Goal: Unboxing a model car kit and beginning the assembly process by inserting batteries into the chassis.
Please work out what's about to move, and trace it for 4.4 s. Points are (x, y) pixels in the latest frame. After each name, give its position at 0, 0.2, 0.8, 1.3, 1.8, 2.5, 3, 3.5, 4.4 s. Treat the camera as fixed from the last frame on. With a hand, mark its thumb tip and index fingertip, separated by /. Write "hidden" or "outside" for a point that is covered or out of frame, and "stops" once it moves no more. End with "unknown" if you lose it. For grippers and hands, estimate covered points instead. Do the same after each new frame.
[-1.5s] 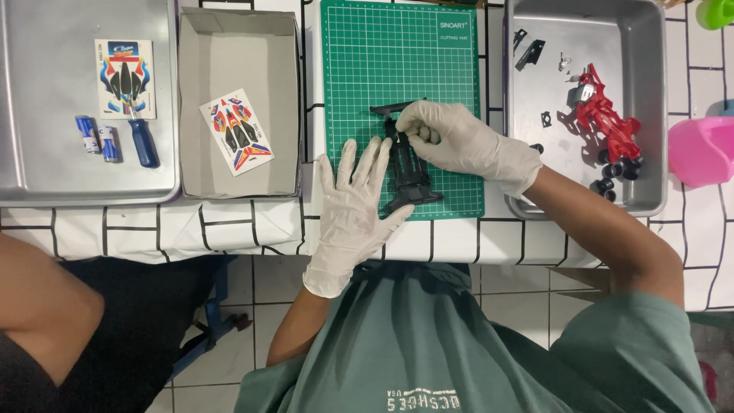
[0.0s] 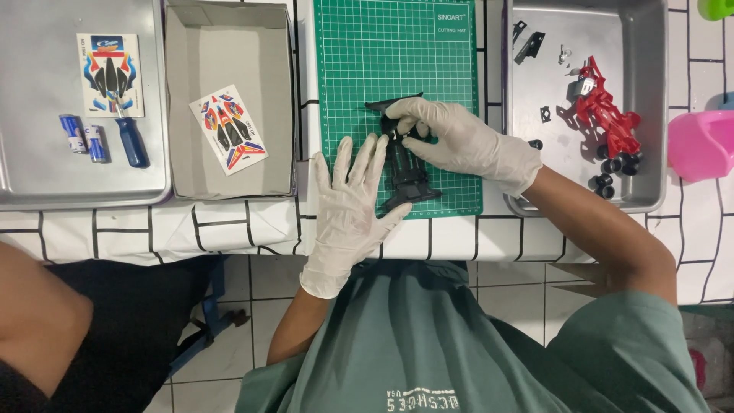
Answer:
small silver and blue motor: (584, 86) (584, 86) (584, 86) (584, 86) (584, 86) (609, 75) (614, 58) (597, 55) (479, 184)
right hand: (409, 141)/(387, 111) (410, 144)/(391, 109) (410, 142)/(387, 114) (419, 125)/(389, 112) (616, 38)/(600, 24) (583, 90)/(593, 64) (585, 73)/(589, 65) (588, 77)/(582, 49) (463, 205)/(464, 167)

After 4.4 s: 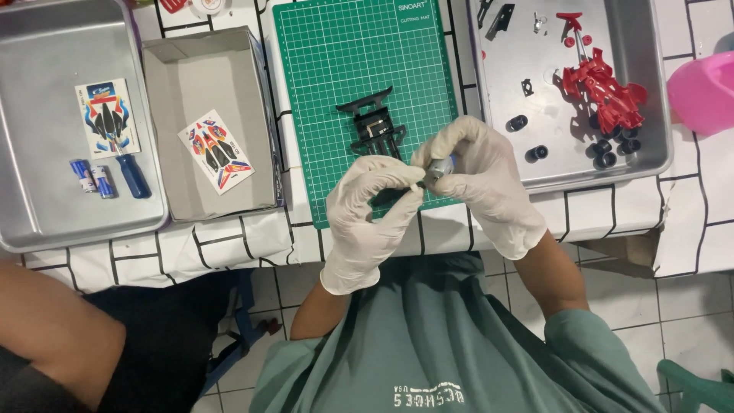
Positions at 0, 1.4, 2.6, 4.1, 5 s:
small silver and blue motor: (439, 170) (419, 177) (411, 201) (403, 175) (376, 168)
left hand: (426, 181)/(421, 176) (419, 198)/(399, 188) (407, 212)/(394, 198) (402, 180)/(391, 165) (340, 142)/(368, 134)
right hand: (429, 192)/(432, 154) (424, 179)/(430, 153) (407, 205)/(406, 177) (418, 168)/(406, 149) (376, 182)/(389, 162)

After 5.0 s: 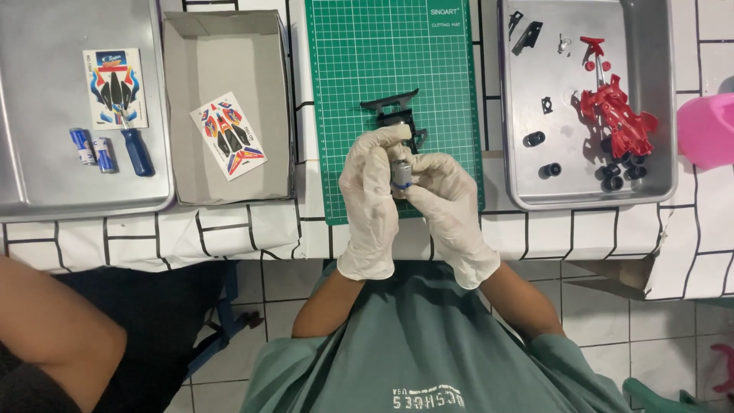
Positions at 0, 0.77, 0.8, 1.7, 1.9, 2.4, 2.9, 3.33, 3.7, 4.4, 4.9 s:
small silver and blue motor: (401, 173) (417, 183) (417, 181) (400, 122) (400, 123) (403, 124) (402, 126) (408, 120) stops
small metal contact clip: (564, 45) (564, 45) (564, 45) (564, 45) (564, 45) (564, 45) (564, 45) (564, 45) (564, 45) (562, 38) (477, 123)
left hand: (373, 144)/(400, 139) (423, 194)/(406, 134) (421, 193)/(403, 132) (423, 199)/(375, 127) (423, 200)/(375, 127) (423, 197)/(377, 126) (424, 202)/(377, 127) (423, 212)/(372, 130) (418, 199)/(377, 125) (418, 193)/(376, 122) (420, 185)/(373, 124)
right hand: (398, 187)/(411, 168) (425, 189)/(422, 169) (425, 190)/(420, 171) (408, 128)/(397, 124) (405, 135)/(396, 130) (416, 146)/(404, 137) (410, 146)/(398, 137) (475, 119)/(464, 91) (626, 82)/(624, 52) (568, 41)/(567, 57) (473, 122)/(468, 118)

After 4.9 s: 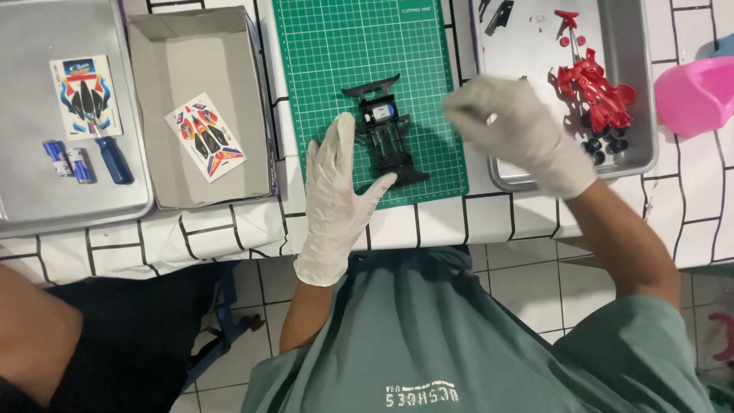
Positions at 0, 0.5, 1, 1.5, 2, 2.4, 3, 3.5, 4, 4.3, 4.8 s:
blue AA battery: (80, 165) (80, 165) (80, 165) (80, 165) (80, 165) (80, 165) (80, 165) (74, 158) (68, 152) (176, 157) (397, 168)
blue AA battery: (57, 158) (57, 158) (57, 158) (57, 158) (57, 158) (57, 158) (57, 158) (57, 158) (57, 148) (43, 135) (392, 154)
small metal contact clip: (450, 109) (401, 160) (402, 159) (399, 159) (397, 160) hidden hidden hidden hidden hidden hidden
left hand: (399, 175)/(345, 118) (398, 172)/(390, 152) (393, 165)/(391, 158) (390, 160)/(387, 157) (389, 162)/(388, 154) (388, 163)/(390, 155) (387, 162)/(383, 142) (104, 150)/(98, 139) (78, 159)/(60, 168) (65, 159)/(18, 157) (395, 184)/(373, 169)
right hand: (446, 109)/(440, 105) (409, 161)/(403, 158) (421, 177)/(413, 167) (416, 172)/(406, 160) (419, 174)/(402, 161) (429, 166)/(410, 151) (433, 172)/(417, 153) (439, 173)/(419, 156) (436, 176)/(417, 158) (436, 175)/(418, 158) (408, 185)/(416, 162)

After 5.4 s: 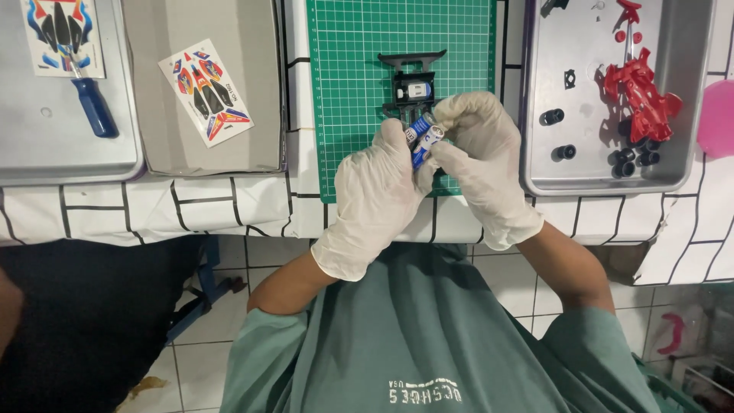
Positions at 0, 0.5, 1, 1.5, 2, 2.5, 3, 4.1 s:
blue AA battery: (428, 142) (429, 115) (424, 116) (424, 122) (422, 113) (417, 111) (428, 114) (428, 114)
blue AA battery: (416, 128) (397, 152) (409, 156) (408, 155) (409, 154) (409, 152) (407, 151) (424, 148)
left hand: (429, 157)/(398, 139) (427, 180)/(383, 148) (418, 178)/(398, 160) (419, 177)/(397, 165) (421, 179)/(397, 163) (421, 177)/(398, 162) (425, 183)/(397, 162) (423, 181)/(398, 147)
right hand: (427, 146)/(438, 121) (436, 107)/(443, 85) (423, 110)/(432, 85) (422, 109)/(429, 90) (422, 118)/(422, 96) (422, 122)/(417, 103) (442, 118)/(432, 97) (413, 134)/(411, 130)

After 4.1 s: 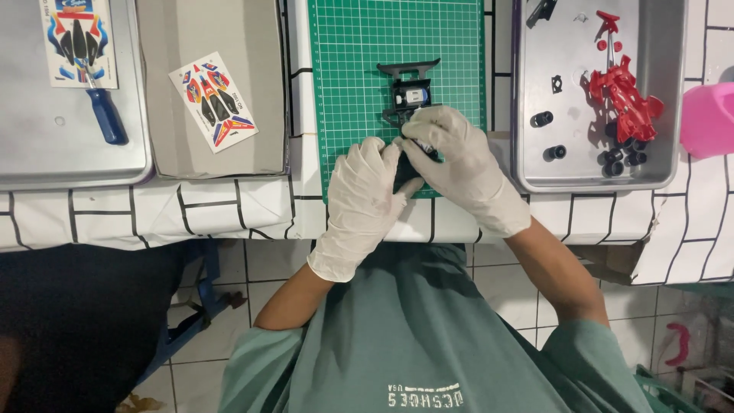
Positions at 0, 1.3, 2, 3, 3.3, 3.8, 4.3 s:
black model car chassis: (411, 115) (411, 107) (407, 112) (405, 112) (409, 128) stops
blue AA battery: (420, 143) (447, 103) stops
left hand: (420, 183)/(396, 150) (411, 139)/(401, 119) (399, 95)/(402, 91) (391, 88)/(381, 100) (393, 100)/(398, 107) stops
right hand: (410, 137)/(408, 132) (454, 144)/(447, 113) (419, 126)/(433, 85) (420, 130)/(436, 97) (411, 125)/(429, 96) (413, 121)/(423, 98) (414, 120)/(419, 100)

